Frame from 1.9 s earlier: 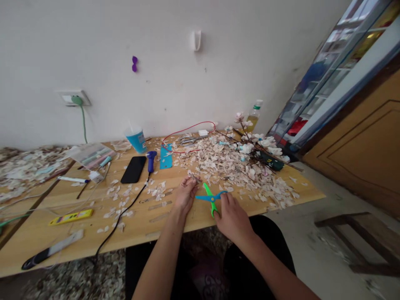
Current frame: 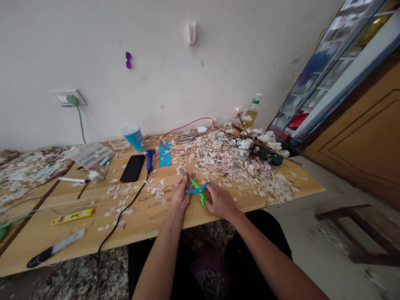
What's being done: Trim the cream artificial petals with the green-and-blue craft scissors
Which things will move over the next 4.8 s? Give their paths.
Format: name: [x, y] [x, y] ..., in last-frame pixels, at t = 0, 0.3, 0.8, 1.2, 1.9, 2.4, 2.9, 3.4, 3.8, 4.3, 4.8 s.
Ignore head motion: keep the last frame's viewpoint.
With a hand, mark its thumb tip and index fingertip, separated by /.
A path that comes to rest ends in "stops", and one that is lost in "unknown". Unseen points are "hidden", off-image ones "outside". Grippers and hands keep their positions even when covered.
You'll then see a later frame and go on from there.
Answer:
green-and-blue craft scissors: [200, 191] [200, 191] [201, 190] [206, 195] [214, 220] [215, 236] [219, 236] [220, 236] [230, 273] [231, 244] [237, 247]
cream artificial petal sprig: [184, 173] [184, 172] [185, 171] [190, 169] [200, 182] [201, 196] [206, 201] [197, 199] [191, 196] [194, 215] [190, 216]
left hand: [187, 176]/[187, 177] [187, 176]/[187, 176] [189, 177]/[188, 177] [194, 179]/[193, 179] [199, 187]/[203, 186] [205, 207]/[205, 202] [212, 216]/[212, 212] [202, 212]/[204, 212] [196, 206]/[196, 205] [201, 211]/[200, 214] [202, 215]/[204, 216]
right hand: [206, 200]/[205, 189] [206, 201]/[204, 189] [205, 201]/[204, 190] [205, 202]/[208, 202] [220, 230]/[208, 232] [213, 248]/[210, 246] [219, 246]/[214, 247] [223, 247]/[215, 251] [236, 284]/[240, 282] [241, 261]/[229, 271] [251, 265]/[243, 249]

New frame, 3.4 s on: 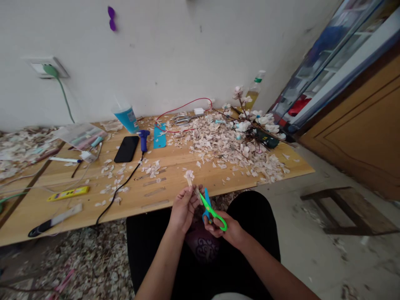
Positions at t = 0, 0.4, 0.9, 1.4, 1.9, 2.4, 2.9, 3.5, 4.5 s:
green-and-blue craft scissors: [210, 209] [217, 240] [219, 214] [225, 219] [220, 213] [214, 195] [215, 186] [211, 196] [216, 212]
cream artificial petal sprig: [189, 178] [184, 174] [186, 191] [182, 191] [181, 195] [196, 192] [200, 193] [197, 192] [188, 188]
left hand: [194, 189]/[196, 189] [188, 183]/[189, 182] [193, 187]/[192, 190] [193, 190]/[196, 192] [197, 195]/[196, 196] [198, 201]/[197, 207] [203, 199]/[199, 195] [197, 193]/[193, 192] [188, 186]/[188, 187]
right hand: [212, 218]/[205, 222] [222, 248]/[226, 246] [227, 227]/[215, 237] [236, 233]/[230, 220] [231, 221]/[226, 211] [202, 200]/[208, 186] [204, 194]/[211, 184] [207, 200]/[208, 193] [219, 219]/[209, 227]

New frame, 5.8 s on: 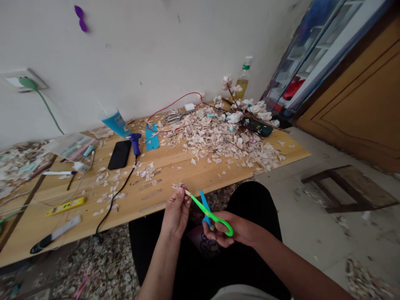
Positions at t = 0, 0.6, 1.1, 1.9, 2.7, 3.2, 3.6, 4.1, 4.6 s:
green-and-blue craft scissors: [209, 214] [210, 215] [211, 215] [212, 219] [216, 229] [217, 225] [216, 219] [215, 218] [215, 222]
cream artificial petal sprig: [181, 187] [187, 190] [187, 192] [192, 188] [196, 197] [198, 196] [204, 207] [198, 205] [200, 203]
left hand: [185, 189]/[185, 188] [197, 199]/[198, 200] [199, 201]/[198, 203] [198, 201]/[199, 203] [199, 201]/[197, 199] [202, 203]/[200, 202] [208, 211]/[209, 211] [202, 203]/[201, 203] [202, 204]/[199, 199]
right hand: [212, 227]/[207, 233] [214, 227]/[209, 234] [214, 227]/[210, 234] [214, 234]/[218, 241] [220, 250]/[219, 249] [222, 247]/[219, 245] [218, 235]/[216, 238] [215, 234]/[215, 235] [216, 236]/[220, 236]

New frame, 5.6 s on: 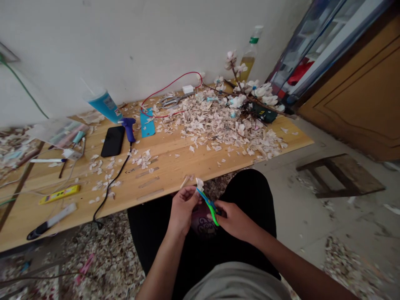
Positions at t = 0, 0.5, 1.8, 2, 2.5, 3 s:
cream artificial petal sprig: [199, 184] [202, 185] [204, 191] [206, 191] [206, 189] [208, 188]

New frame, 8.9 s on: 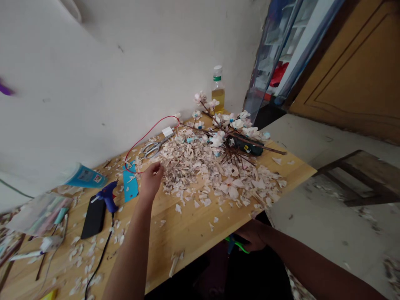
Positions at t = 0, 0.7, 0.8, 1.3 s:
green-and-blue craft scissors: [234, 243] [198, 268] [177, 225] [161, 182]
small cream artificial petal piece: [156, 171] [144, 194] [144, 196] [139, 196]
left hand: [164, 168]/[163, 165] [143, 197]/[146, 196] [143, 197]/[147, 196] [135, 197]/[143, 194]
right hand: [244, 248]/[227, 233] [201, 267]/[190, 248] [186, 239]/[177, 223] [168, 187]/[162, 180]

